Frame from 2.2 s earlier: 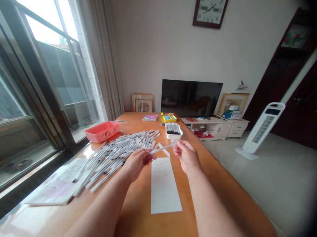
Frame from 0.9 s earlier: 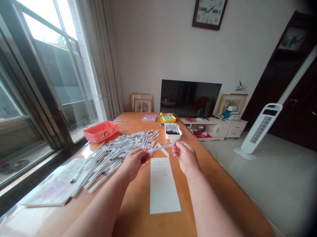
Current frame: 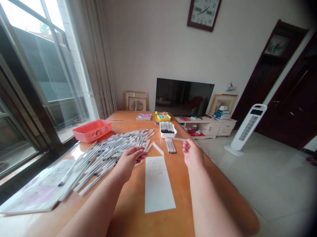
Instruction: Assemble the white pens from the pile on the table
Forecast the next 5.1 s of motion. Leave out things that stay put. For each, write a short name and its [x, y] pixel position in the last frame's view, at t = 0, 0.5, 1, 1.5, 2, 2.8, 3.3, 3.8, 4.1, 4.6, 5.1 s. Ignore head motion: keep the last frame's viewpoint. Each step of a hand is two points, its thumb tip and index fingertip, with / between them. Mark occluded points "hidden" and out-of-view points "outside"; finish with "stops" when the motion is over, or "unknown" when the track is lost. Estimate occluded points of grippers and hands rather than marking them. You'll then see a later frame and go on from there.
white pen: [179, 140] [178, 143] [175, 144] stops
thin black ink refill: hidden hidden hidden hidden [132, 164] [132, 164] [132, 164] [136, 160] [137, 158] [142, 157] [159, 152]
white pen barrel: hidden hidden [133, 167] [133, 167] [133, 167] [133, 167] [133, 167] [133, 167] [133, 167] [133, 167] [139, 165]
left hand: [144, 150]/[144, 149] [145, 149]/[144, 150] [140, 148]/[140, 148] [137, 146]/[136, 147] [129, 144]/[129, 144] [123, 154]/[124, 151] [126, 167]/[128, 166] [128, 164]/[130, 165] [129, 161]/[130, 164] [136, 162]/[136, 164] [139, 165]/[138, 163]
right hand: [187, 139]/[189, 141] [184, 144]/[187, 146] [179, 149]/[180, 150] [179, 153]/[177, 151] [178, 154]/[177, 151] [174, 146]/[172, 146] [165, 148]/[164, 150] [164, 148]/[162, 151] [164, 149]/[161, 151] [156, 151]/[155, 157] [165, 146]/[164, 148]

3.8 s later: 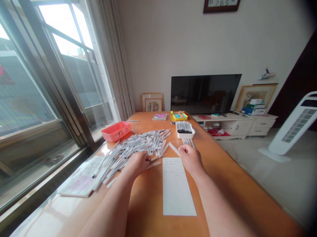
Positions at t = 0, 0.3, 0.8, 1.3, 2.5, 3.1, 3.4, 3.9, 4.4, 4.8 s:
thin black ink refill: [153, 160] [154, 158] [158, 158] [176, 153] [183, 147] [181, 148] hidden hidden hidden hidden
white pen barrel: [153, 165] [153, 165] [153, 165] [156, 164] [158, 151] [169, 155] [178, 157] [172, 157] [170, 155] [173, 153]
left hand: [146, 163]/[147, 164] [146, 161]/[147, 163] [153, 161]/[153, 164] [155, 165]/[155, 163] [152, 151]/[149, 150] [165, 157]/[162, 157] [174, 167]/[175, 169] [174, 166]/[172, 167] [168, 161]/[166, 159] [134, 159]/[135, 158]
right hand: [181, 149]/[179, 152] [180, 150]/[178, 152] [172, 151]/[172, 158] [181, 147]/[180, 149] [191, 142]/[190, 143] [188, 142]/[189, 141] [182, 144]/[185, 140] [175, 148]/[174, 145] [169, 154]/[170, 158] [172, 152]/[173, 157]

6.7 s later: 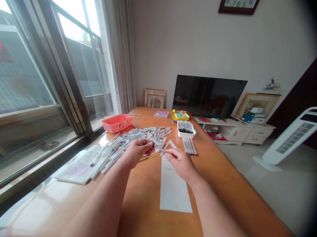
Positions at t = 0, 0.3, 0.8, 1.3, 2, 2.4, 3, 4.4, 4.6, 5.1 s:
left hand: [157, 143]/[154, 147] [158, 145]/[155, 149] [158, 145]/[155, 149] [158, 146]/[155, 150] [160, 144]/[158, 147] stops
right hand: [167, 155]/[164, 153] [167, 156]/[164, 154] [167, 156]/[163, 155] [167, 156]/[164, 155] [166, 155]/[163, 157] [167, 154]/[163, 154] [168, 151]/[164, 157] [166, 151]/[165, 160] [167, 151]/[165, 159] [165, 152]/[165, 155]

